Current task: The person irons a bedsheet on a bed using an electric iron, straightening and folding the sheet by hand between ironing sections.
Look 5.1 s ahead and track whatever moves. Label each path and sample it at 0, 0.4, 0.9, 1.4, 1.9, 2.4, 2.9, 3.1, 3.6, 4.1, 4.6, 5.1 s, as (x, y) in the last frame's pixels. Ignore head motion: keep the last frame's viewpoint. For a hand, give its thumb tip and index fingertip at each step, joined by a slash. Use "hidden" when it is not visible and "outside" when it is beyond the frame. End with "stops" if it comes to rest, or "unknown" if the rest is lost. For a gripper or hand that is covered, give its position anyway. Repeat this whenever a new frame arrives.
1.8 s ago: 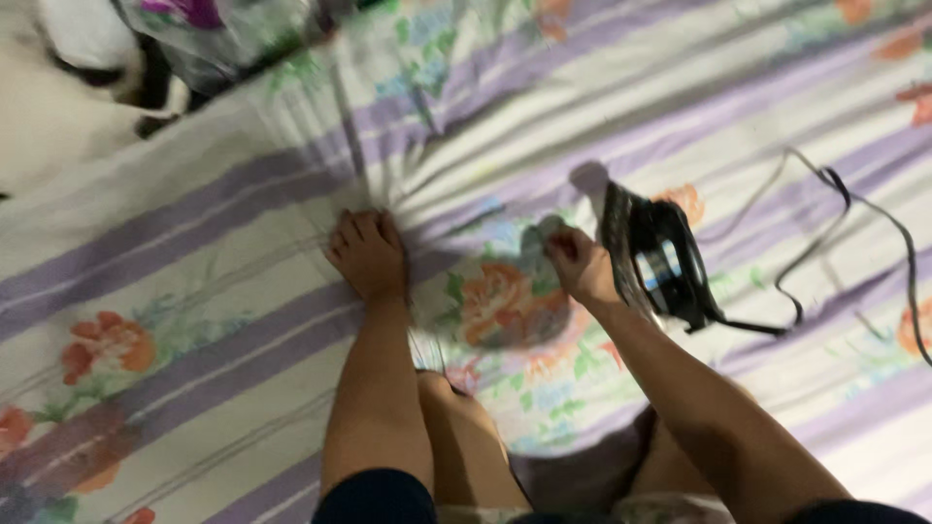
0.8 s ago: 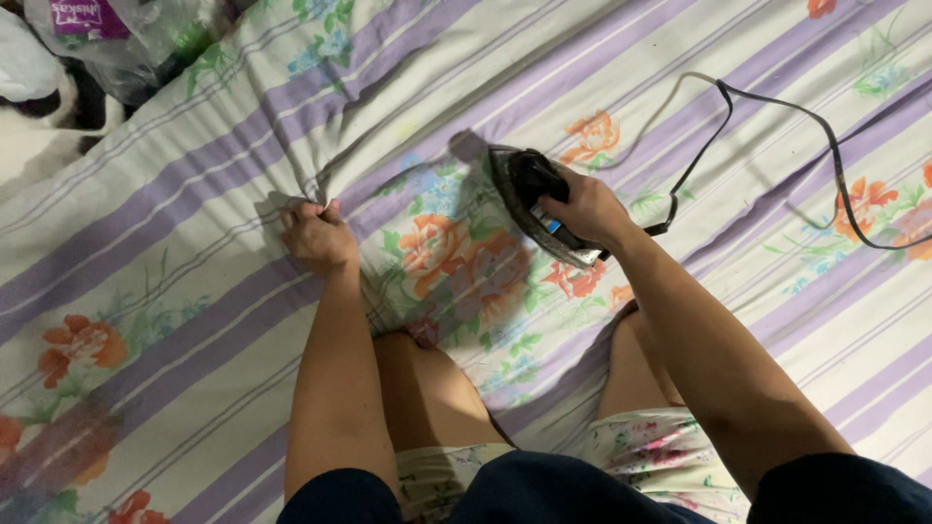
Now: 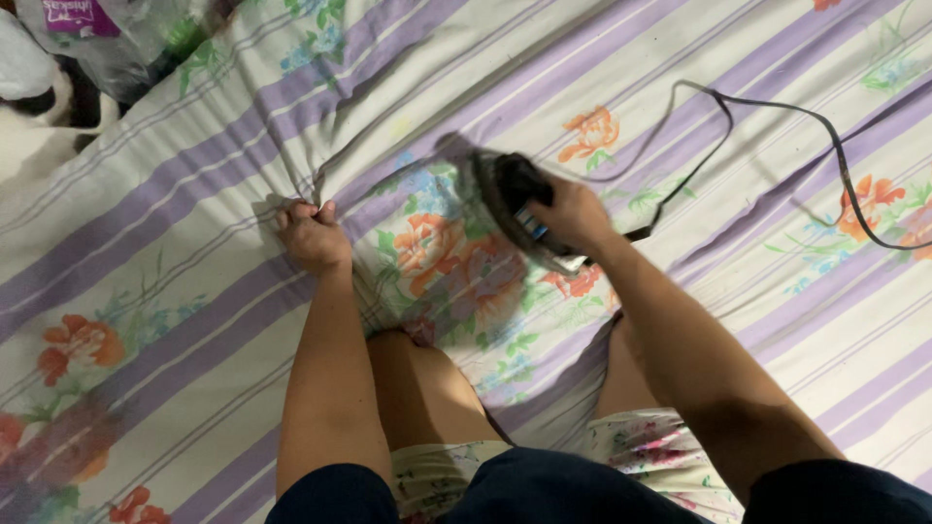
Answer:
black corded electric iron: (527, 211) (540, 205) (557, 194) (501, 204) (424, 168) (426, 184) (430, 173) (424, 171) (535, 161) (461, 218) (582, 164) (456, 233)
left hand: (331, 206)/(316, 213) (324, 201)/(313, 206) (448, 212)/(442, 199) (384, 197)/(379, 194) (260, 157)/(262, 158) (51, 2)/outside (239, 104)/(222, 99) (334, 201)/(302, 186) (321, 184)/(315, 195) (363, 198)/(348, 206) (363, 210)/(352, 218) (351, 212)/(341, 221)
right hand: (531, 205)/(537, 177) (539, 198)/(553, 184) (562, 179)/(568, 164) (502, 197)/(510, 172) (419, 193)/(414, 158) (422, 210)/(422, 171) (425, 197)/(435, 162) (419, 194)/(422, 152) (544, 173)/(550, 145) (468, 223)/(477, 196) (584, 152)/(598, 135) (453, 240)/(458, 210)

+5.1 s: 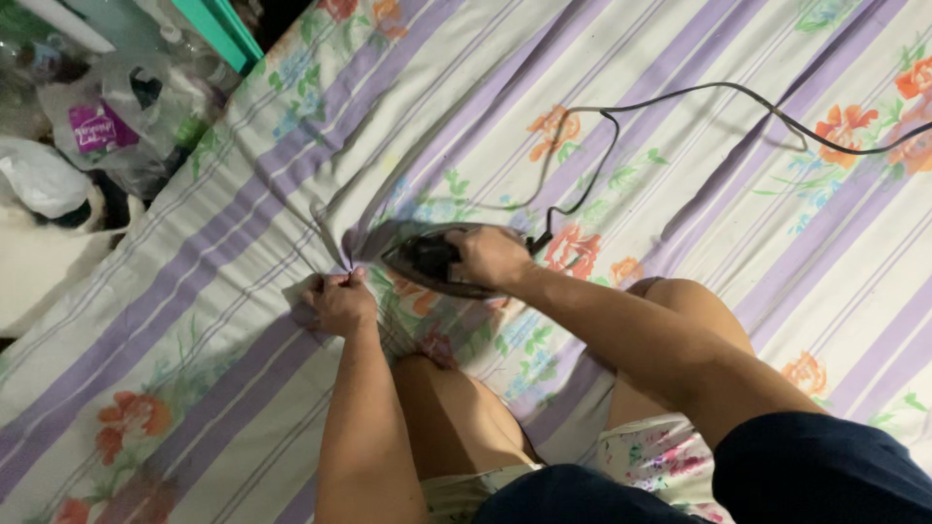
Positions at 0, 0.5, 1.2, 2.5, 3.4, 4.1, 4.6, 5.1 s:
black corded electric iron: (459, 261) (589, 145) (576, 137) (459, 241) (419, 219) (414, 211) (536, 194) (505, 304)
left hand: (361, 268)/(353, 279) (366, 252)/(355, 251) (465, 176)/(461, 176) (356, 204)/(364, 209) (209, 205)/(229, 210) (264, 199)/(272, 207) (411, 273)/(377, 257) (404, 285)/(379, 258)
right hand: (458, 265)/(455, 238) (595, 128)/(609, 117) (585, 120)/(596, 112) (465, 247)/(467, 224) (417, 234)/(416, 207) (414, 226)/(412, 194) (543, 191)/(549, 169) (509, 310)/(513, 285)

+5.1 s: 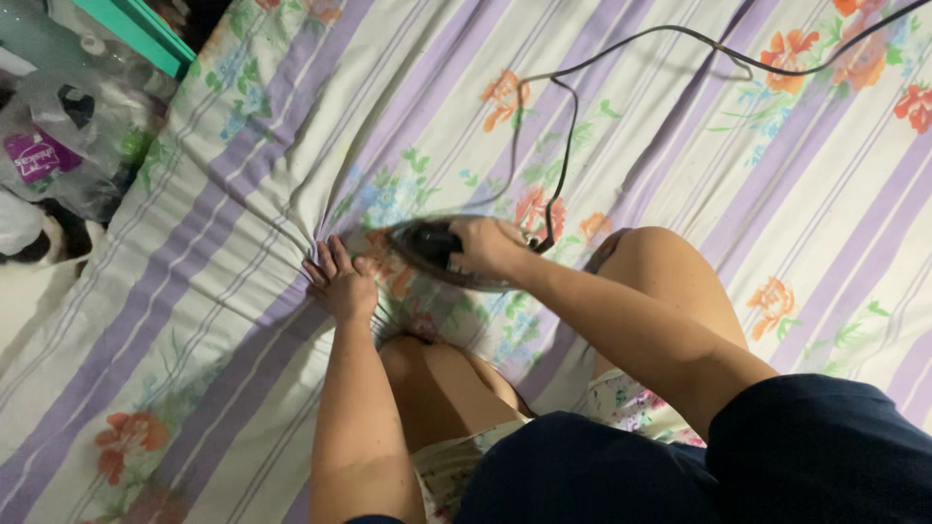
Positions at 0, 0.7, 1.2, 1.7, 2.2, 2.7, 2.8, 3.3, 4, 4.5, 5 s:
black corded electric iron: (454, 252) (518, 228) (553, 224) (520, 267) (619, 141) (522, 250) (539, 235) (618, 115) (632, 68) (615, 83) (627, 54)
left hand: (361, 256)/(332, 235) (359, 263)/(331, 241) (359, 261)/(331, 240) (356, 258)/(328, 236) (358, 255)/(331, 235) (359, 252)/(331, 230) (359, 250)/(331, 228) (361, 243)/(333, 222) (441, 186)/(394, 172) (437, 183)/(390, 172) (434, 178)/(387, 168)
right hand: (458, 256)/(460, 233) (522, 227)/(519, 207) (560, 227)/(559, 199) (522, 280)/(516, 254) (621, 133)/(629, 116) (528, 264)/(524, 241) (540, 249)/(537, 225) (621, 106)/(624, 91) (636, 55)/(643, 38) (626, 71)/(627, 53) (630, 45)/(633, 26)

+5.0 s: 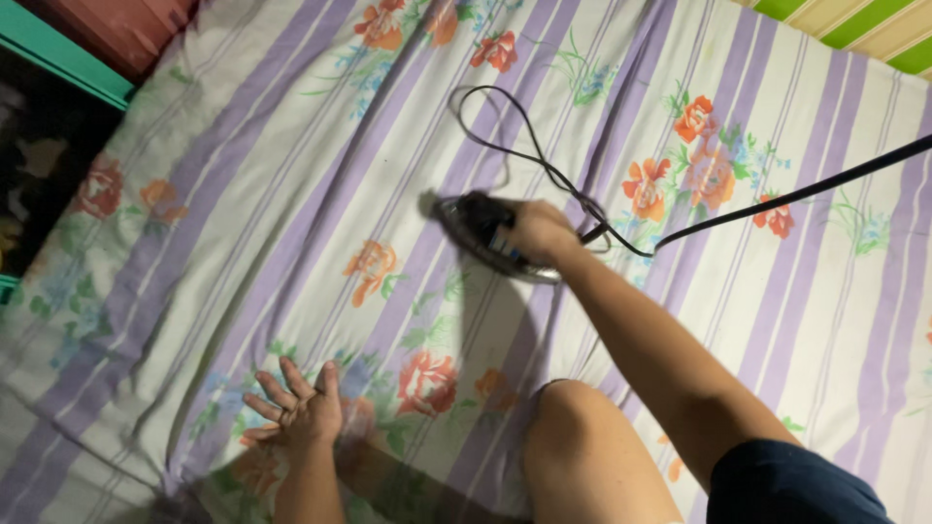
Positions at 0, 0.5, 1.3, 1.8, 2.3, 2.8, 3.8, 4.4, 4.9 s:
black corded electric iron: (499, 237) (527, 169) (525, 162) (502, 223) (524, 160) (554, 55) outside outside (566, 73)
left hand: (330, 368)/(281, 360) (327, 368)/(279, 364) (329, 368)/(281, 361) (325, 366)/(281, 362) (381, 195)/(332, 187) (372, 120)/(321, 103) (369, 109)/(333, 88) (357, 124)/(323, 106) (356, 123)/(321, 106)
right hand: (499, 232)/(501, 210) (530, 154)/(539, 141) (528, 146)/(536, 130) (500, 218)/(515, 197) (528, 144)/(539, 137) (562, 28)/(573, 30) outside outside (581, 55)/(597, 54)

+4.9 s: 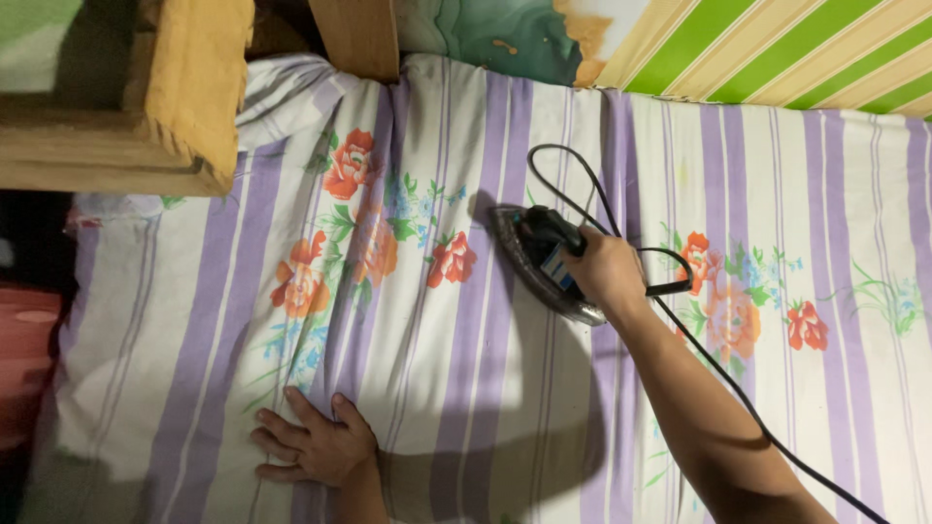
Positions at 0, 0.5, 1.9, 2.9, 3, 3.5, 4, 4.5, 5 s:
black corded electric iron: (553, 262) (589, 188) (602, 465) outside outside outside outside outside outside
left hand: (335, 392)/(288, 389) (329, 403)/(283, 400) outside outside outside outside outside outside outside
right hand: (565, 243)/(580, 234) (594, 172)/(609, 169) (608, 474)/(607, 458) outside outside outside outside outside outside

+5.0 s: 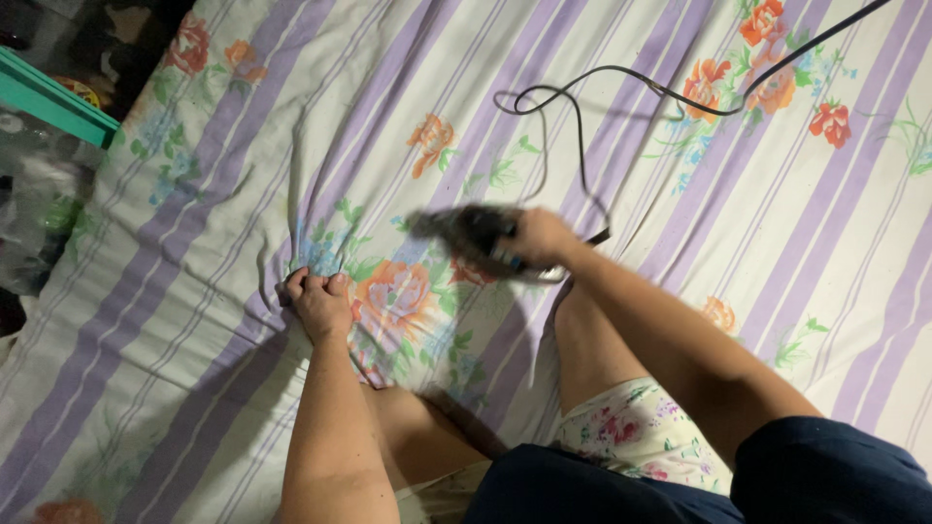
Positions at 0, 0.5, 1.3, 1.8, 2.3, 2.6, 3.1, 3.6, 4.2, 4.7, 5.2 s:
black corded electric iron: (499, 243) (528, 174) (526, 118) stops
purple-striped floral bedsheet: (376, 298) (376, 298) (376, 298) (376, 298) (376, 298) (376, 298) (332, 318) (347, 349) (354, 355) stops
left hand: (341, 274)/(330, 281) (344, 273)/(333, 280) (522, 301)/(455, 242) (484, 286)/(428, 219) (489, 274)/(435, 204) (487, 269)/(430, 210) (360, 398)/(320, 431) (345, 414)/(333, 436) (343, 425)/(328, 445) (328, 439)/(319, 453) (281, 511)/(279, 523)
right hand: (503, 248)/(507, 230) (528, 174)/(522, 150) (631, 246)/(662, 200) (643, 260)/(657, 193) (634, 244)/(651, 181) (625, 240)/(645, 175) (534, 413)/(519, 386) (496, 463)/(492, 443) (504, 473)/(493, 441) (506, 469)/(501, 457) (484, 488)/(478, 470)

